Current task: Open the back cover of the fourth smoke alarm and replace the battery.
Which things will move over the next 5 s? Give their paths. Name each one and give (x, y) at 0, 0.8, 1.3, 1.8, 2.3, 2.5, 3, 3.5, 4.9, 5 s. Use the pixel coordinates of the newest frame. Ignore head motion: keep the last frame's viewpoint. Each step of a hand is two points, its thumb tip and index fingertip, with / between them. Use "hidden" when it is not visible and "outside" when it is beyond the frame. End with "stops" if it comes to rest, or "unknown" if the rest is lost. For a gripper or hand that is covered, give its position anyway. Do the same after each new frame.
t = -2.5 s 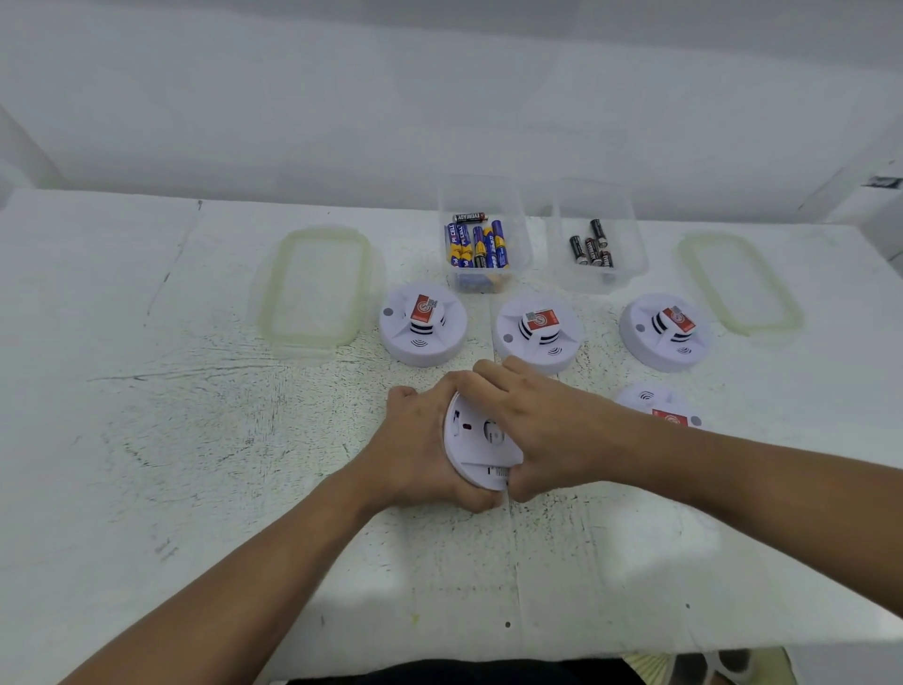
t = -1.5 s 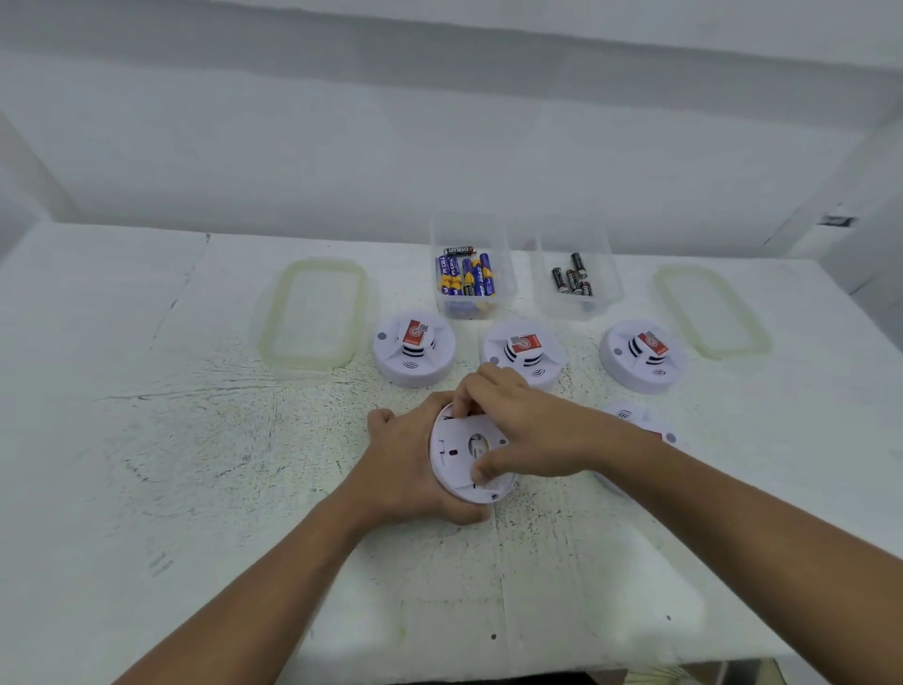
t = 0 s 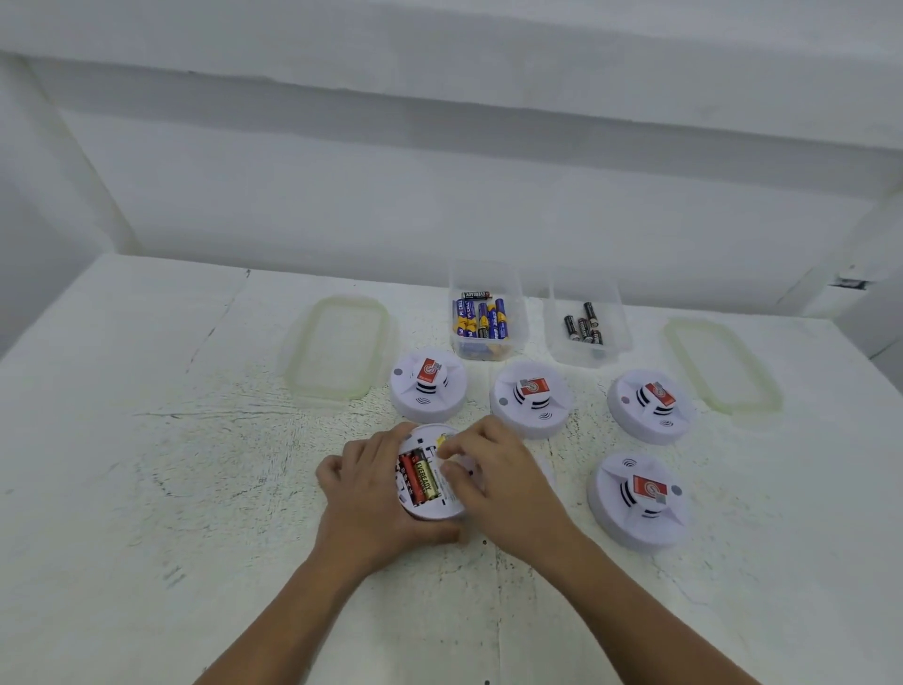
white round smoke alarm: (435, 472) (425, 471) (414, 471) (418, 466) (430, 464) (431, 461) (429, 461) stops
green and black battery: (425, 475) hidden hidden (424, 446) (575, 292) (571, 301) (560, 322) stops
left hand: (473, 538)/(418, 430) (448, 530)/(440, 425) (431, 526)/(427, 438) (428, 530)/(429, 424) (429, 537)/(425, 416) (433, 531)/(425, 405) (431, 531)/(428, 421) (430, 533)/(429, 431) stops
right hand: (446, 456)/(438, 445) (418, 452)/(419, 456) (406, 443)/(417, 449) (412, 456)/(420, 442) (582, 297)/(576, 289) (590, 312)/(575, 308) (599, 272)/(587, 270) (429, 460)/(417, 459) (411, 493)/(423, 489) (419, 477)/(423, 483)

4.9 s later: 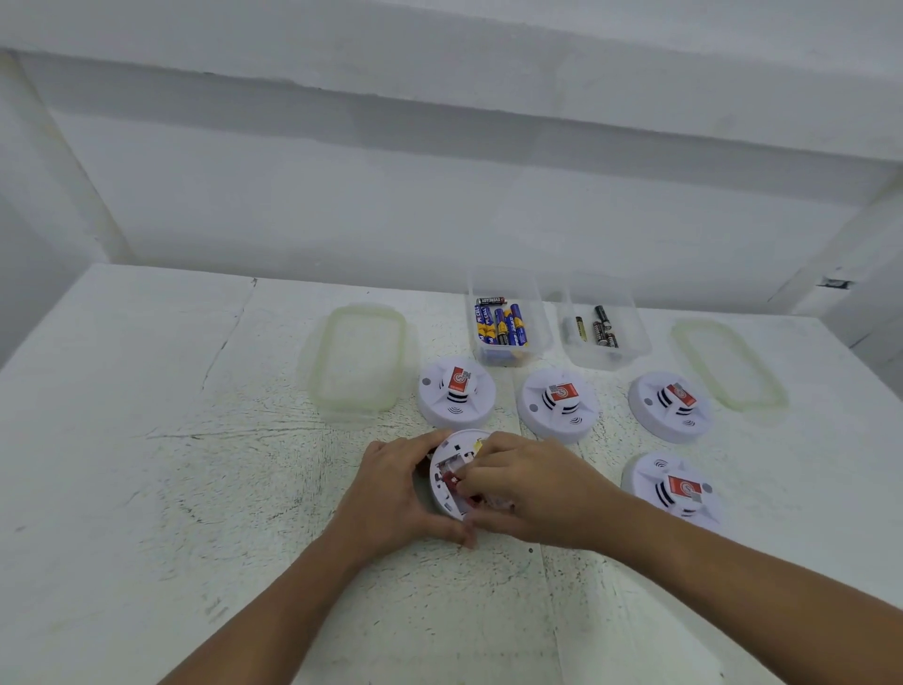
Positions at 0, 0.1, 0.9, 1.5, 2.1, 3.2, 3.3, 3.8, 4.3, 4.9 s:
red battery: (454, 484) (454, 483) (545, 381) (590, 330) stops
blue and yellow battery: hidden hidden hidden hidden hidden (504, 303) (518, 295) (482, 453) (470, 473) (448, 484)
left hand: (486, 549)/(471, 441) (486, 549)/(473, 441) (488, 549)/(466, 438) (486, 545)/(466, 437) (485, 541)/(463, 436) (481, 542)/(461, 436) (481, 540)/(462, 437) (485, 539)/(466, 438) (469, 535)/(464, 430) (460, 529)/(460, 431)
right hand: (466, 508)/(472, 502) (471, 491)/(472, 496) (608, 318)/(603, 321) (601, 309)/(595, 319) (500, 308)/(497, 312) (506, 290)/(506, 275) (516, 295)/(506, 279) (490, 458)/(483, 452) (481, 475)/(469, 467) (456, 499)/(445, 496)

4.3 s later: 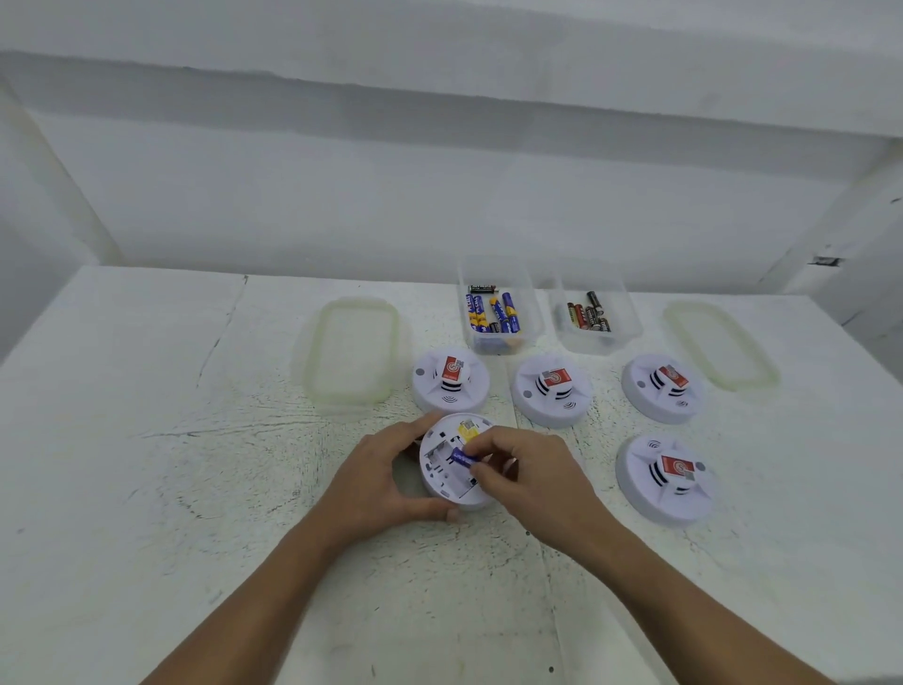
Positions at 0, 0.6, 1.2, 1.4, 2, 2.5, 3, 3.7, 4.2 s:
blue and yellow battery: (464, 459) (442, 471) (450, 479) stops
right hand: (475, 460)/(463, 453) (451, 485)/(440, 482) (474, 482)/(449, 472) (473, 480)/(447, 470) (464, 487)/(442, 475) (466, 485)/(447, 475) (482, 308)/(480, 311) (483, 329)/(487, 320) (490, 284)/(491, 279)

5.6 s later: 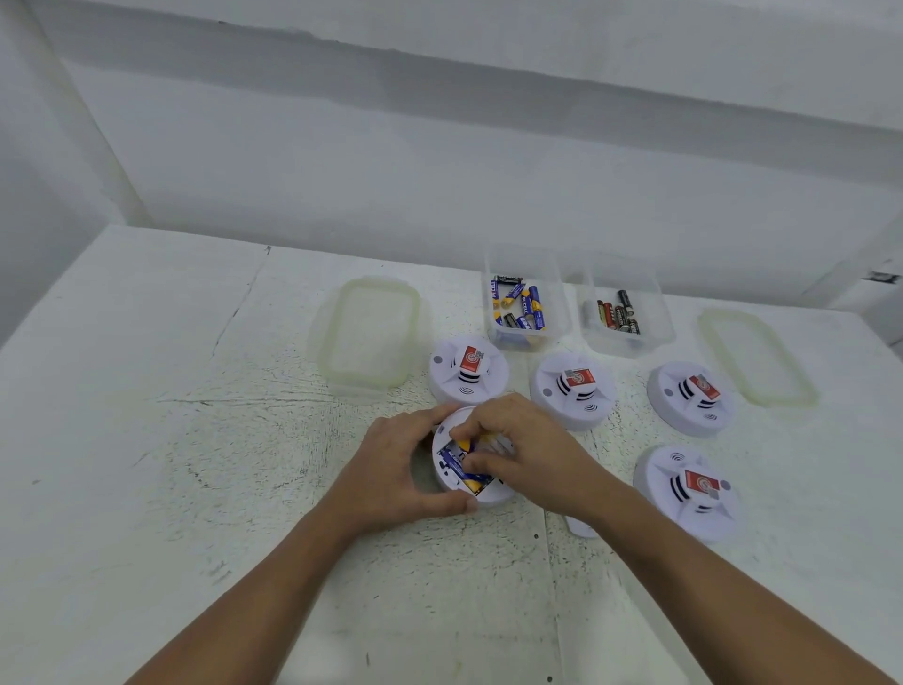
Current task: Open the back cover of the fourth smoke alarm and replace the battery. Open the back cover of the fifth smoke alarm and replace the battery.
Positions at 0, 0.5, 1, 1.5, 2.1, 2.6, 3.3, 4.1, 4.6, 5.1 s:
white plastic back cover: (580, 524) (580, 524) (580, 524) (580, 524) (577, 507) (575, 497) (519, 473) (481, 469) (484, 454) (478, 443)
left hand: (482, 503)/(472, 412) (481, 501)/(468, 416) (478, 498)/(465, 408) (478, 503)/(464, 405) (480, 508)/(478, 423) (478, 504)/(475, 414) (477, 527)/(471, 416) stops
right hand: (459, 458)/(451, 436) (456, 443)/(446, 438) (458, 449)/(468, 436) (461, 449)/(473, 441) (531, 447)/(527, 440) (565, 521)/(577, 533) (508, 473)/(509, 458) (502, 474)/(485, 462) (479, 486)/(453, 425) (478, 483)/(443, 445)

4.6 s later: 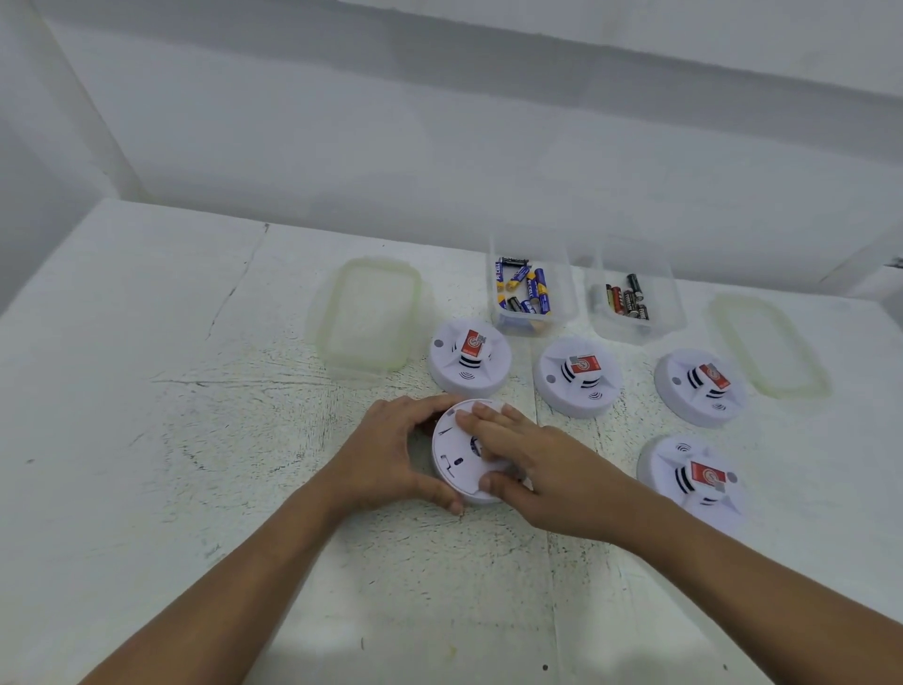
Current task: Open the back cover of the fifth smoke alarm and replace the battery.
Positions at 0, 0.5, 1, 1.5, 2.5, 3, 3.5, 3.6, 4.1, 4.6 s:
white round smoke alarm: (477, 449) (475, 449) (478, 452) (474, 459) (480, 458) (481, 437) (499, 418) (495, 421) (481, 430) (479, 432)
left hand: (471, 513)/(471, 397) (469, 515)/(472, 400) (484, 515)/(483, 398) (484, 509)/(479, 421) (482, 516)/(482, 413) (470, 410)/(464, 451) (459, 432)/(482, 404) (459, 446)/(482, 407) (450, 457)/(463, 412) (451, 458)/(461, 408)
right hand: (477, 473)/(452, 411) (476, 471)/(442, 431) (490, 475)/(452, 435) (490, 499)/(482, 417) (481, 491)/(493, 422) (510, 485)/(502, 432) (540, 413)/(517, 408) (537, 414)/(510, 411) (523, 423)/(500, 420) (521, 427)/(498, 425)

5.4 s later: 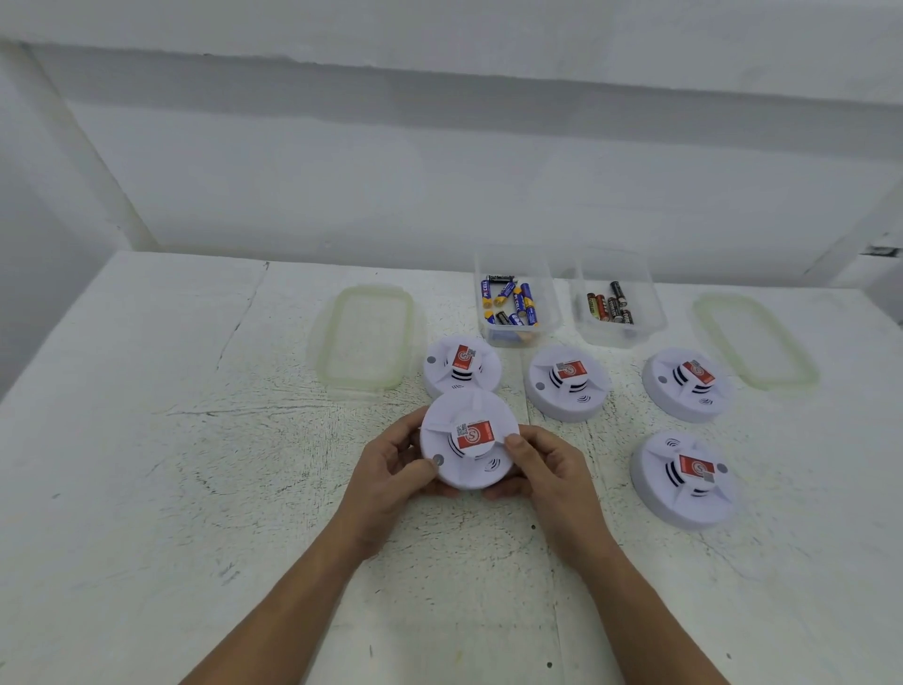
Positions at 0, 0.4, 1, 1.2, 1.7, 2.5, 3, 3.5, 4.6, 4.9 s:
white round smoke alarm: (470, 438) (475, 427) (476, 425) (477, 425) (477, 424) (476, 424) (477, 424) (482, 442) (507, 496) (507, 496)
left hand: (442, 462)/(445, 407) (440, 446)/(429, 407) (448, 460)/(434, 405) (445, 457)/(434, 404) (452, 454)/(434, 403) (446, 455)/(435, 403) (447, 452)/(435, 402) (447, 461)/(443, 411) (497, 425)/(501, 406) (551, 394)/(535, 390)
right hand: (508, 436)/(491, 435) (509, 438)/(499, 423) (508, 442)/(502, 426) (508, 442)/(500, 427) (507, 440)/(500, 427) (506, 440)/(500, 427) (508, 440)/(501, 427) (515, 432)/(506, 427) (560, 432)/(560, 407) (585, 387)/(609, 359)

